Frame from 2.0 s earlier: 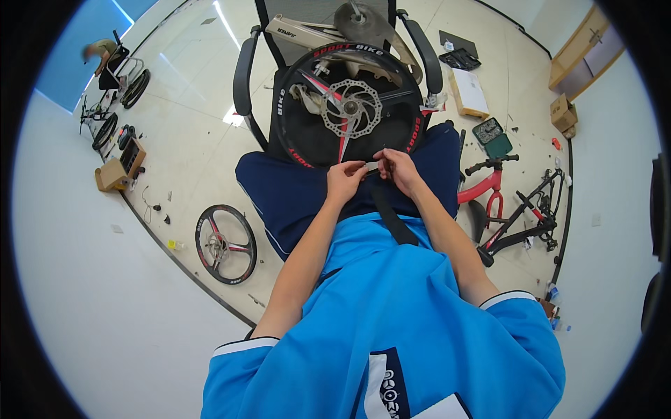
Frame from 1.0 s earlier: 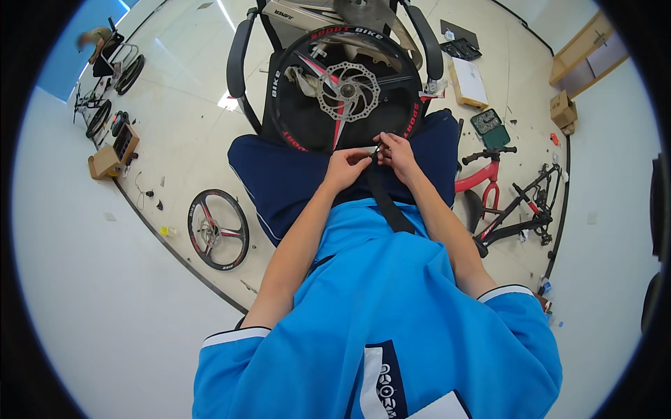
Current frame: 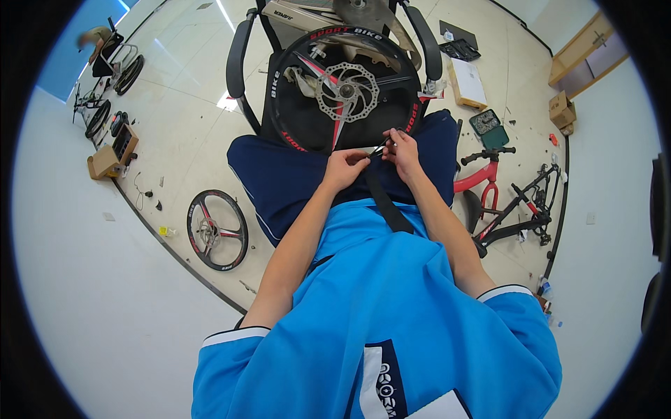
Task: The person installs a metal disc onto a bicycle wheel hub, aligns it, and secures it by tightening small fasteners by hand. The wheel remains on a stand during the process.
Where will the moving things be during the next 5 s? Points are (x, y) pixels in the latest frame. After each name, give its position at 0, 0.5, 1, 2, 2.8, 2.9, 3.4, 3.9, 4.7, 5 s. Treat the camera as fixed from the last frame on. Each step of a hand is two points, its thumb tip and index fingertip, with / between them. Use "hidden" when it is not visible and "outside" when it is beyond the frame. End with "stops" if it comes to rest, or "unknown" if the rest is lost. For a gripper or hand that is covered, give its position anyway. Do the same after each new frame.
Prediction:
left hand: (368, 162)/(367, 156) (366, 160)/(366, 154) (358, 145)/(356, 139) (340, 117)/(342, 122) stops
right hand: (391, 130)/(383, 135) (386, 131)/(378, 137) (374, 131)/(368, 135) (373, 147)/(371, 147) stops

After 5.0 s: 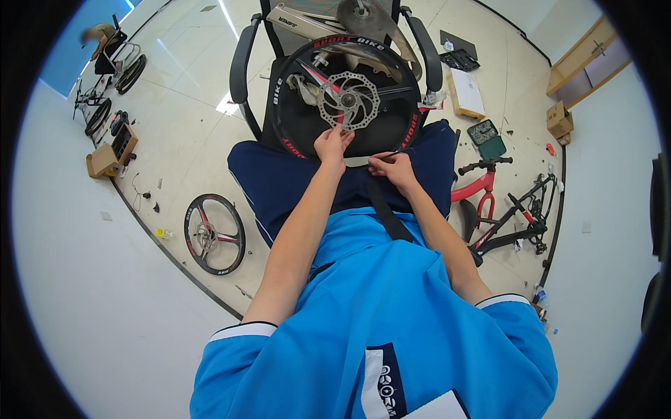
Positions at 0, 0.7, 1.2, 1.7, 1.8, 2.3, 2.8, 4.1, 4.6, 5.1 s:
black L-shaped hex key: (389, 154) (390, 153) (389, 154) (393, 119) (392, 119) (389, 119) (390, 120) (391, 146) (389, 156) (392, 157)
small rotor bolt: hidden hidden hidden hidden hidden hidden hidden (357, 150) (350, 107) (351, 107)
left hand: (338, 124)/(341, 127) (370, 159)/(368, 152) (370, 162)/(369, 153) (336, 131)/(336, 134) (333, 126)/(334, 129) (331, 122)/(332, 123) (330, 122)/(332, 125) (358, 149)/(355, 145) (351, 111)/(347, 107) (352, 111)/(350, 107)

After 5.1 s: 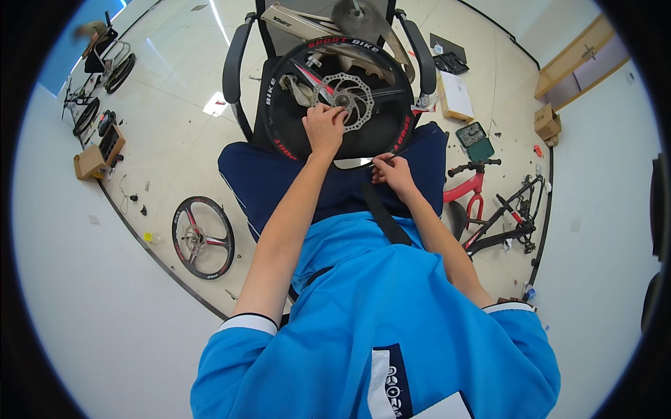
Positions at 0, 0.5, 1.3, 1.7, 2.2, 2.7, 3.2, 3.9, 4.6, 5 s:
black L-shaped hex key: (385, 159) (388, 155) (364, 108) (360, 107) (357, 106) (354, 105) (355, 106) (353, 106) stops
right hand: (374, 160)/(372, 162) (375, 155)/(374, 158) (354, 107)/(354, 108) (350, 109)/(349, 109) (347, 110)/(348, 109) (345, 109)/(348, 108) (348, 110)/(351, 105) (346, 109)/(354, 109) (341, 105)/(345, 101) (344, 107)/(345, 104)

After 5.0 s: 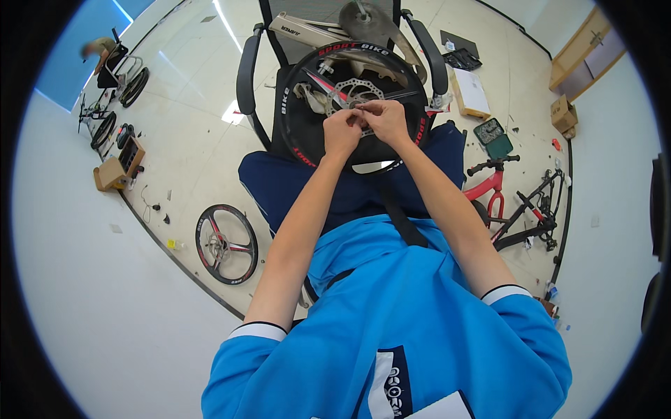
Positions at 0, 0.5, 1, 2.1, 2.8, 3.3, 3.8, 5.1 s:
left hand: (360, 115)/(357, 112) (357, 116)/(355, 111) (357, 116)/(355, 112) (359, 117)/(358, 113) (356, 117)/(359, 111) (357, 116)/(358, 110) (359, 117)/(360, 116) (357, 137)/(358, 139)
right hand: (357, 112)/(358, 109) (356, 112)/(356, 107) (355, 113)/(356, 106) (363, 114)/(351, 105) (362, 111)/(368, 106) (361, 108)/(366, 107) (359, 112)/(370, 113) (370, 117)/(369, 115)

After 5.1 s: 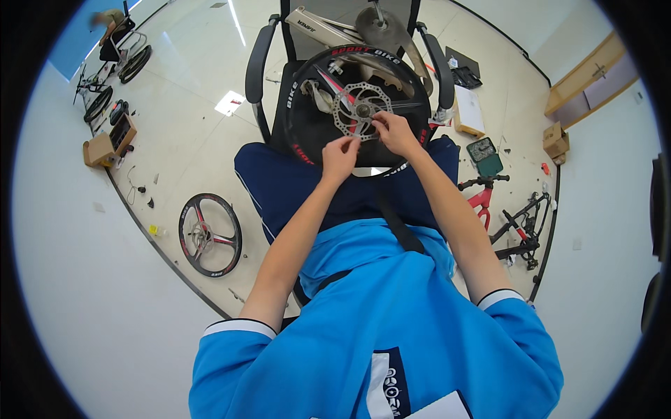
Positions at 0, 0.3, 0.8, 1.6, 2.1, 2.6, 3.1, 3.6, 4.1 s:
black L-shaped hex key: (375, 118) (370, 119) (371, 118) (367, 123) (412, 127) (408, 128) (404, 129) (394, 163) (395, 163)
small rotor bolt: hidden hidden hidden hidden hidden hidden (399, 136) (383, 166) (382, 168)
left hand: (359, 140)/(359, 142) (351, 129)/(341, 131) (353, 127)/(344, 130) (351, 125)/(345, 129) (352, 126)/(345, 132) (353, 132)/(345, 139) (354, 130)/(347, 136) (385, 165)/(381, 162) (380, 167)/(377, 164)
right hand: (374, 123)/(374, 120) (372, 123)/(371, 119) (371, 121)/(368, 116) (367, 124)/(368, 120) (403, 133)/(405, 132) (389, 132)/(398, 122) (398, 137)/(402, 137) (386, 167)/(383, 164) (388, 168)/(382, 169)

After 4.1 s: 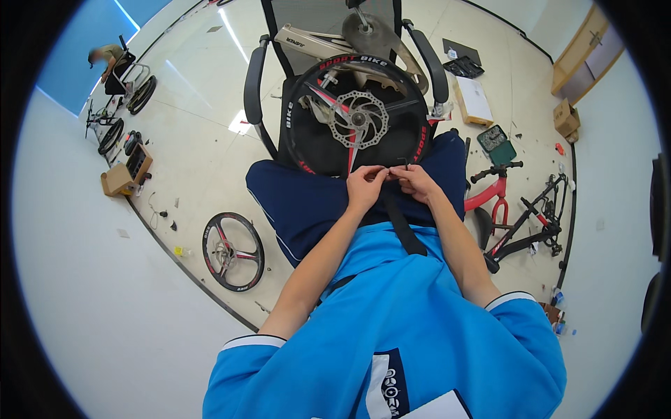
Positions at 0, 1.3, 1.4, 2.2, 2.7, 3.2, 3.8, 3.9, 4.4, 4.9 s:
black L-shaped hex key: (399, 164) (387, 122) (382, 105) (361, 113) stops
small rotor bolt: (387, 171) (351, 122) stops
left hand: (384, 170)/(381, 168) (352, 127)/(351, 121) stops
right hand: (393, 170)/(388, 172) (392, 112)/(378, 128) (383, 93)/(375, 110) (361, 112)/(360, 118) (354, 121)/(354, 118) (354, 121)/(360, 120) (357, 122)/(355, 116) (354, 121)/(351, 112) (358, 120)/(355, 114) (352, 124)/(354, 121)

